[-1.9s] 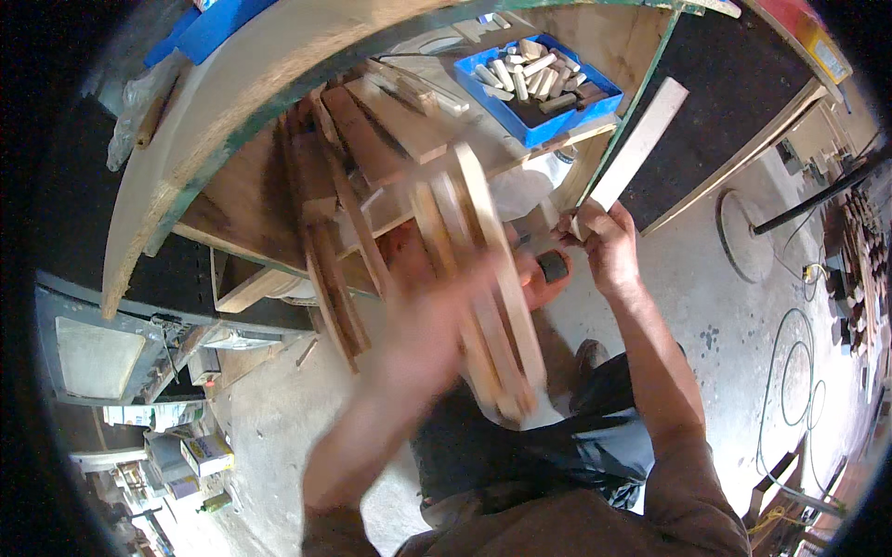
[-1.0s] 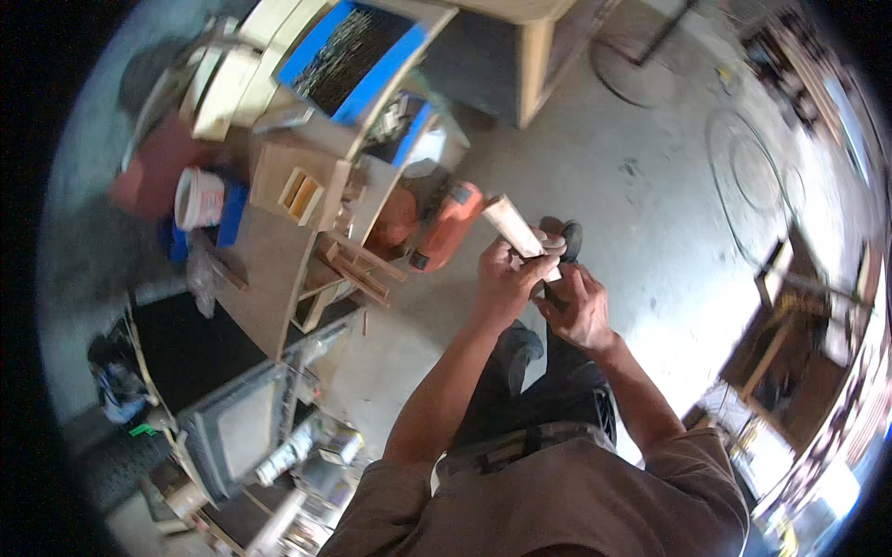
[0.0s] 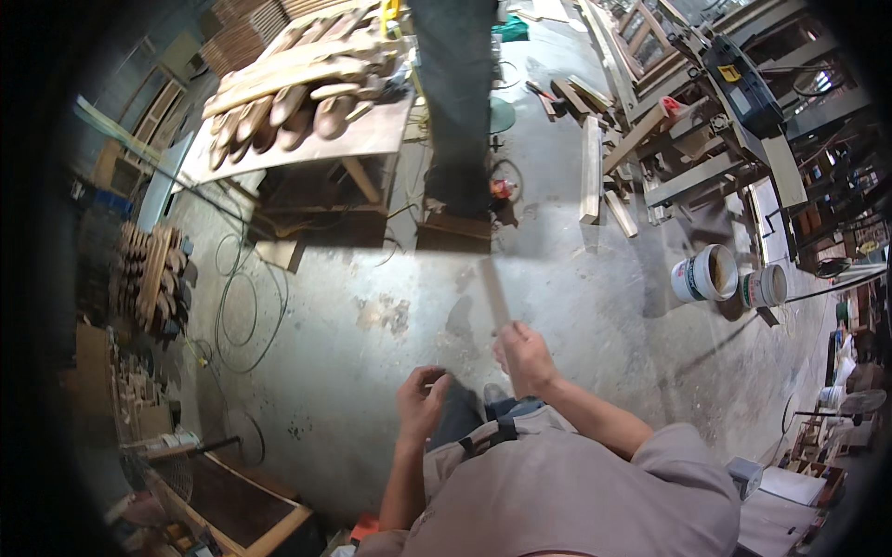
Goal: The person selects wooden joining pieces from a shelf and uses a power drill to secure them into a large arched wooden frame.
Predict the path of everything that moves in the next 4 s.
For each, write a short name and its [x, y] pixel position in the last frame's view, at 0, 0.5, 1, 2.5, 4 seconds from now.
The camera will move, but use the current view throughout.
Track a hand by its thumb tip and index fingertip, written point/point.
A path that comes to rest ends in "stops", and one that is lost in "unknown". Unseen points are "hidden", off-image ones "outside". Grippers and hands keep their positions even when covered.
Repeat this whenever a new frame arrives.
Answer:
short flat wooden strip: [502, 320] [619, 144] [632, 56] outside outside
left hand: [444, 375]/[443, 371] [518, 202]/[516, 203] [562, 101]/[559, 101] outside outside
right hand: [502, 332]/[493, 331] [625, 165]/[609, 161] [627, 75]/[630, 72] outside outside

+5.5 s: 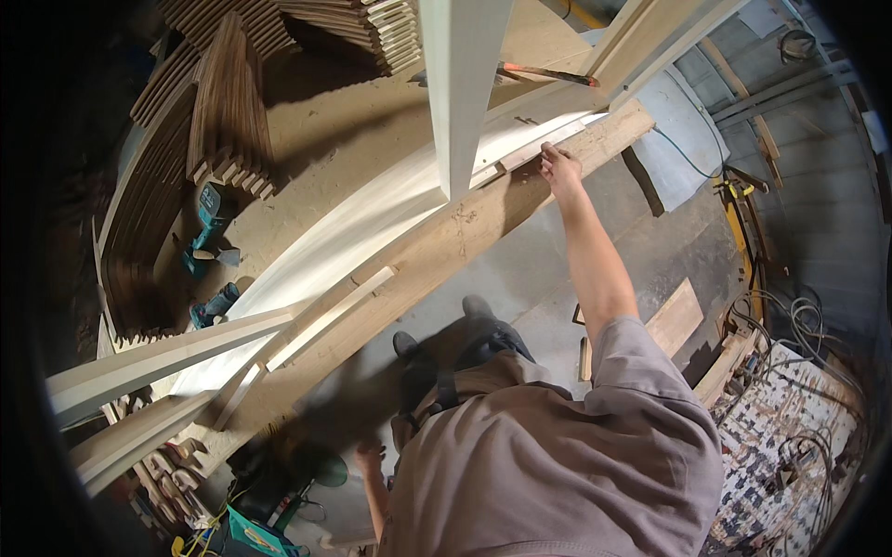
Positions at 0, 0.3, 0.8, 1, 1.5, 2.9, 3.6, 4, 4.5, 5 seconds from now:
short flat wooden strip: [541, 146] [523, 158] [540, 161] [540, 161] [540, 161] [540, 161] [540, 161] [540, 161] [561, 167] [562, 149]
teal and red cordless drill: [215, 305] [215, 305] [215, 305] [220, 319] [199, 372] [666, 260] [677, 216] [684, 207] [703, 198] [702, 196]
small metal screw: hidden hidden hidden hidden hidden hidden [597, 168] [609, 160] [636, 136] [638, 130]
left hand: [377, 439]/[376, 437] [405, 440]/[404, 446] [207, 310]/[200, 313] [203, 295]/[200, 292] [189, 387]/[192, 382] [495, 115]/[493, 115] [593, 162]/[595, 164] [590, 170]/[582, 166] [556, 173]/[552, 163] [571, 149]/[579, 127]
right hand: [546, 143]/[549, 146] [552, 143]/[542, 143] [561, 174]/[559, 175] [517, 248]/[518, 243] [386, 387]/[373, 371] [650, 283]/[652, 258] [682, 228]/[672, 188] [688, 225]/[674, 210] [702, 215]/[692, 198] [702, 213]/[691, 196]

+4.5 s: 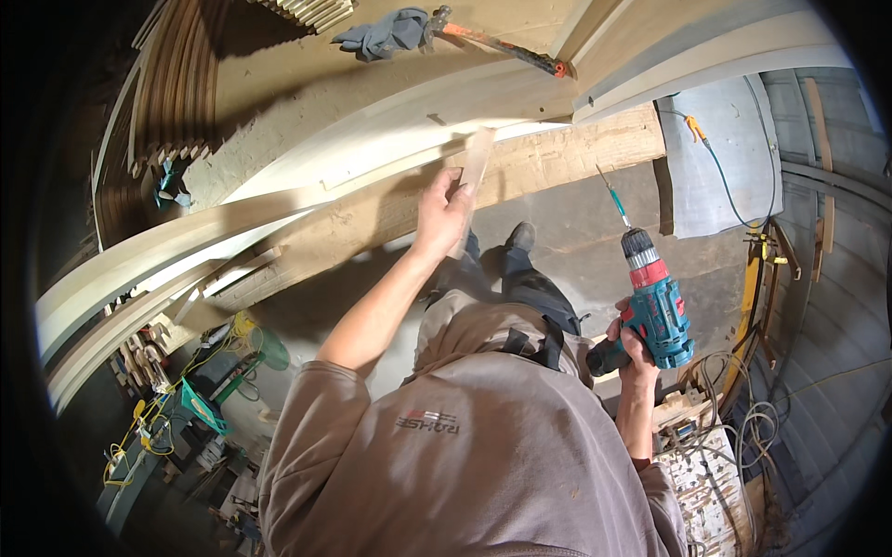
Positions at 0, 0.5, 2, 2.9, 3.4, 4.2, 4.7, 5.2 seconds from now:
short flat wooden strip: [471, 184] [465, 168] [497, 138] [499, 136] [496, 139] [503, 144] [497, 146] [502, 152]
teal and red cordless drill: [655, 304] [656, 301] [658, 289] [654, 285] [653, 280] [698, 256] [659, 138] [626, 100]
small metal screw: [602, 175] [605, 170] [605, 161] [600, 155] [594, 153] [585, 132] [523, 105] [506, 94]
left hand: [469, 187]/[472, 172] [496, 163]/[515, 137] [513, 144]/[507, 123] [508, 150]/[504, 122] [507, 152]/[508, 131] [525, 146]/[518, 115] [520, 148]/[529, 110] [520, 150]/[534, 112]
right hand: [624, 334]/[635, 297] [624, 332]/[636, 295] [623, 321]/[634, 287] [621, 316]/[634, 279] [621, 311]/[633, 274] [669, 298]/[677, 254] [642, 177]/[642, 165] [600, 129]/[598, 133]

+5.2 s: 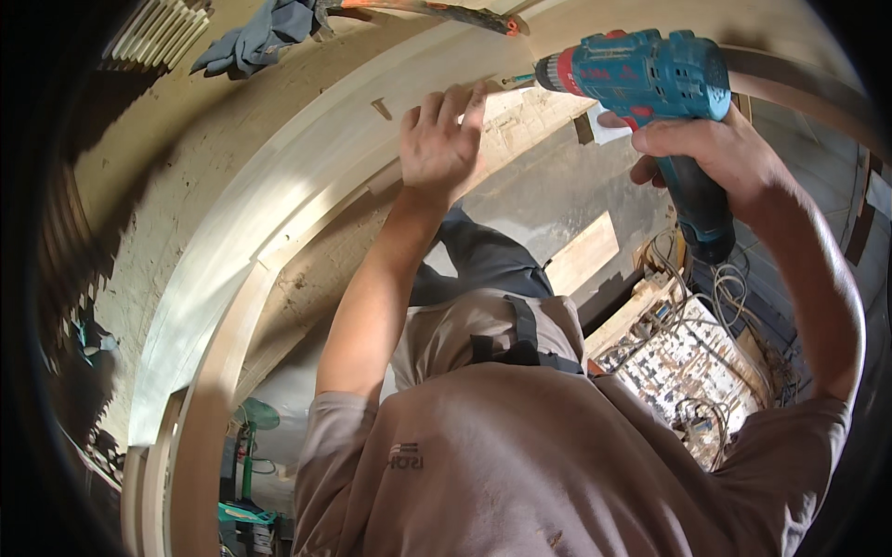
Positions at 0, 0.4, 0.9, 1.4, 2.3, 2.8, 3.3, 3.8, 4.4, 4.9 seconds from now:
short flat wooden strip: [453, 136] [454, 139] [452, 142] [445, 137] [339, 200] [343, 194] [343, 194] [343, 194] [339, 183] [346, 176]
teal and red cordless drill: [641, 78] [628, 86] [620, 85] [669, 98] [656, 203] [651, 158] [618, 190] [586, 220] [263, 239] [264, 234]
small metal screw: [381, 107] [381, 107] [381, 107] [381, 107] hidden hidden [404, 209] [389, 244] [257, 297] [275, 290]
left hand: [472, 127]/[487, 83] [472, 125]/[490, 84] [472, 128]/[490, 87] [474, 129]/[482, 109] [378, 120]/[343, 115] [371, 83]/[368, 86] [403, 218]/[402, 205] [379, 261]/[386, 235] [385, 169]/[353, 145] [365, 137]/[367, 122]
right hand: [647, 132]/[625, 125] [630, 146]/[628, 139] [625, 144]/[619, 135] [674, 158]/[655, 120] [650, 261]/[633, 206] [653, 223]/[628, 164] [647, 254]/[591, 196] [624, 276]/[567, 224] [371, 283]/[300, 242] [328, 269]/[293, 229]

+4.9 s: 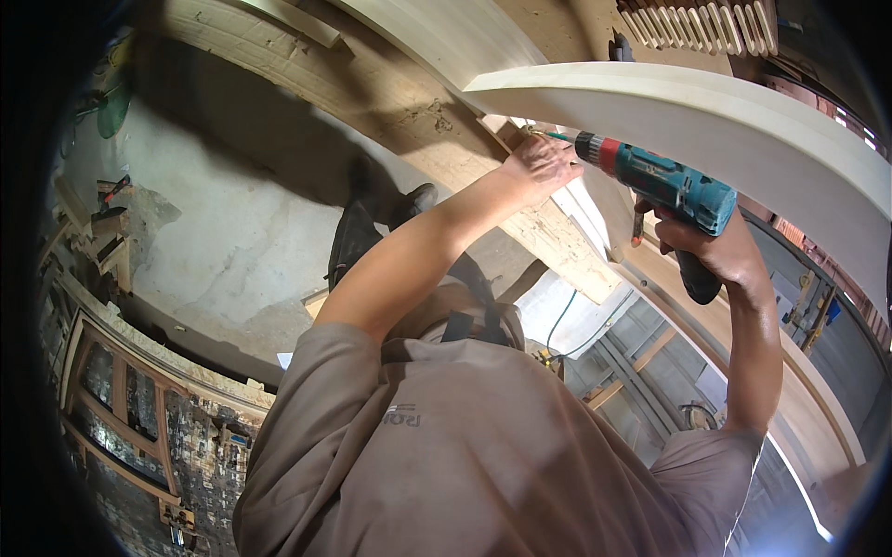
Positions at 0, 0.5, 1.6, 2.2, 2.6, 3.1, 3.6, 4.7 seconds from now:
short flat wooden strip: [524, 153] [531, 156] [520, 171] [400, 44] [403, 46] [400, 46] [416, 48] [417, 53]
teal and red cordless drill: [661, 184] [642, 187] [711, 176] [554, 322] [453, 337] [437, 314] [357, 288] [384, 211]
long thin wooden strip: [295, 18] [295, 18] [295, 18] [295, 18] [295, 18] [253, 1] outside outside
left hand: [570, 170]/[572, 166] [565, 180]/[569, 171] [543, 199]/[569, 189] [417, 57]/[443, 48] [407, 53]/[434, 38] [252, 14]/outside [384, 12]/outside [407, 49]/[449, 23]
right hand: [662, 229]/[652, 195] [651, 231]/[644, 207] [709, 206]/[705, 166] [515, 355]/[541, 316] [414, 367]/[437, 332] [402, 347]/[419, 315] [325, 315]/[345, 287] [346, 232]/[402, 201]

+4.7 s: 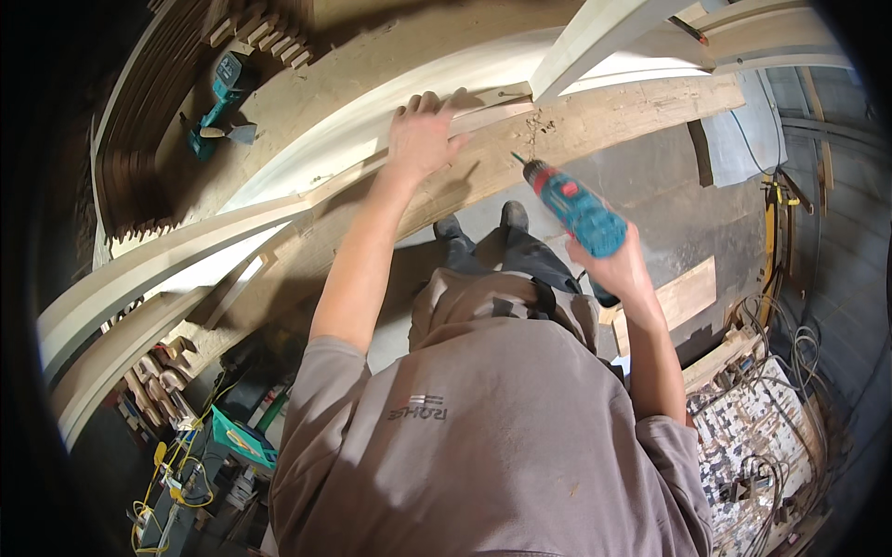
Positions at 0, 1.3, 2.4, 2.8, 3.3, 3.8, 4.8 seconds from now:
short flat wooden strip: [467, 121] [487, 122] [496, 125] [499, 130] [500, 128] [498, 133] [487, 128]
teal and red cordless drill: [578, 209] [614, 151] [559, 78] [569, 75] [567, 74] [563, 66] [547, 69]
left hand: [466, 129]/[457, 93] [486, 128]/[466, 104] [494, 126]/[474, 109] [492, 133]/[472, 112] [493, 133]/[471, 114] [493, 134]/[473, 114] [489, 126]/[475, 90]
right hand: [574, 241]/[580, 194] [614, 205]/[604, 165] [558, 120]/[561, 112] [574, 116]/[578, 121] [570, 119]/[570, 116] [562, 116]/[571, 120] [561, 110]/[552, 81]

